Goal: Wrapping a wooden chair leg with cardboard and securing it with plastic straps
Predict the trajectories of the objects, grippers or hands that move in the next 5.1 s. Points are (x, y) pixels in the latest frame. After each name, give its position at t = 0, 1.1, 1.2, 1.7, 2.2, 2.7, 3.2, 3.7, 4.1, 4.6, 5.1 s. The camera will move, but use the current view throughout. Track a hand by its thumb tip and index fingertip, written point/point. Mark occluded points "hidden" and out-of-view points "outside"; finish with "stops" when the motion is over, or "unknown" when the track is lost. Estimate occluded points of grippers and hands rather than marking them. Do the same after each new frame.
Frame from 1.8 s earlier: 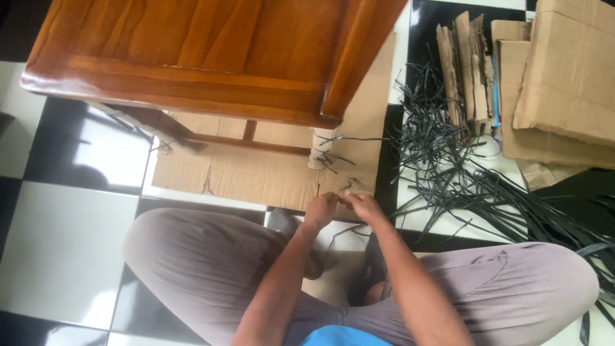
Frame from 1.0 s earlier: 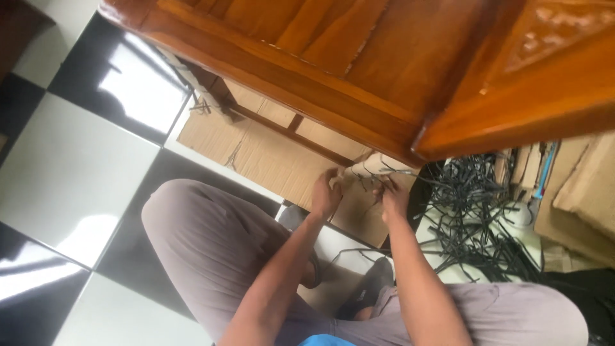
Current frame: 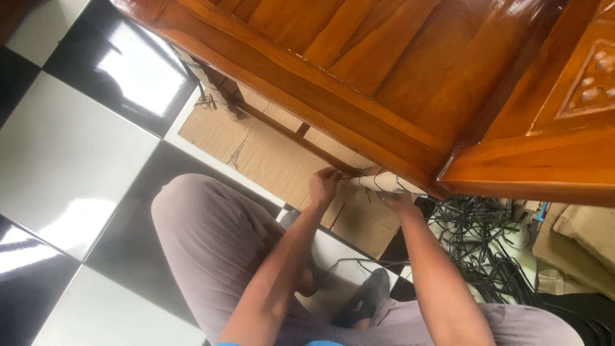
short black plastic strap: (359, 182) (372, 210) (372, 210) (361, 207) (361, 213) (358, 213) (360, 209) (360, 210) (361, 209) stops
left hand: (341, 173)/(342, 173) (357, 208)/(358, 194) (356, 208)/(358, 193) (352, 210)/(349, 201) (357, 216)/(356, 216) (355, 216)/(353, 216) (354, 218)/(354, 219) (352, 219)/(355, 213) (358, 213)/(357, 206) (356, 204)/(360, 206) (351, 213)/(359, 206)
right hand: (404, 189)/(392, 182) (379, 230)/(376, 225) (377, 231)/(374, 225) (362, 242)/(358, 235) (357, 245)/(355, 237) (375, 227)/(376, 227) (362, 213)/(361, 209) (366, 219)/(363, 215) (364, 217)/(362, 213) (367, 213)/(364, 212) (365, 219)/(362, 213)

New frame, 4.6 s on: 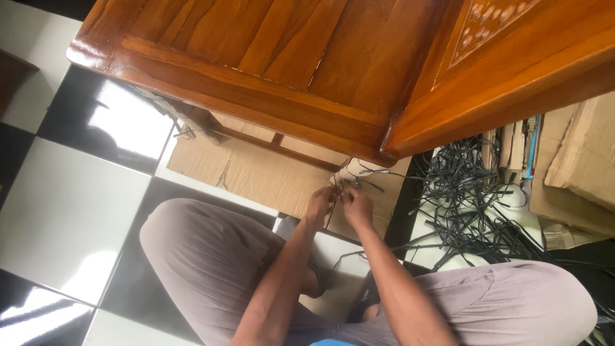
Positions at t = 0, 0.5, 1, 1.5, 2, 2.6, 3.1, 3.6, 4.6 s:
left hand: (334, 187)/(339, 189) (330, 196)/(337, 189) (333, 196)/(335, 196) (326, 184)/(325, 188) (333, 194)/(332, 194) (340, 199)/(343, 197) (340, 200)/(343, 196) (335, 199)/(337, 198) (343, 183)/(344, 184)
right hand: (346, 194)/(343, 194) (343, 199)/(339, 194) (351, 197)/(350, 195) (360, 181)/(360, 184) (362, 190)/(359, 194) (348, 200)/(348, 199) (345, 189)/(347, 190) (347, 190)/(340, 185) (351, 186)/(351, 187)

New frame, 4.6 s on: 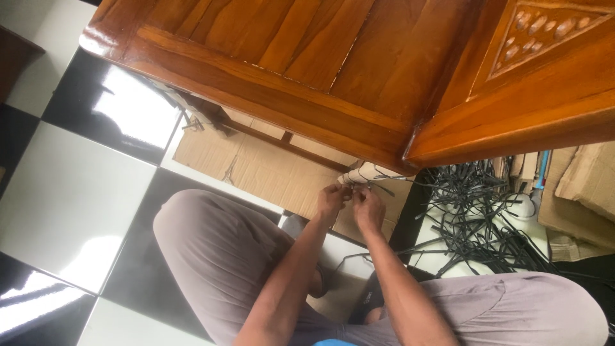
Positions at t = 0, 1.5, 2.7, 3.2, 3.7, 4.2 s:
short black plastic strap: (350, 188) (347, 190) (349, 197) (349, 200) (355, 206) (355, 206)
left hand: (348, 188)/(348, 190) (342, 188)/(343, 191) (348, 194)/(349, 195) (346, 206)/(344, 200) (322, 159)/(324, 162) (249, 122)/(265, 115)
right hand: (357, 192)/(356, 193) (354, 195)/(357, 196) (351, 209)/(350, 210) (352, 219)/(351, 216) (419, 177)/(416, 173) (414, 172)/(438, 150)

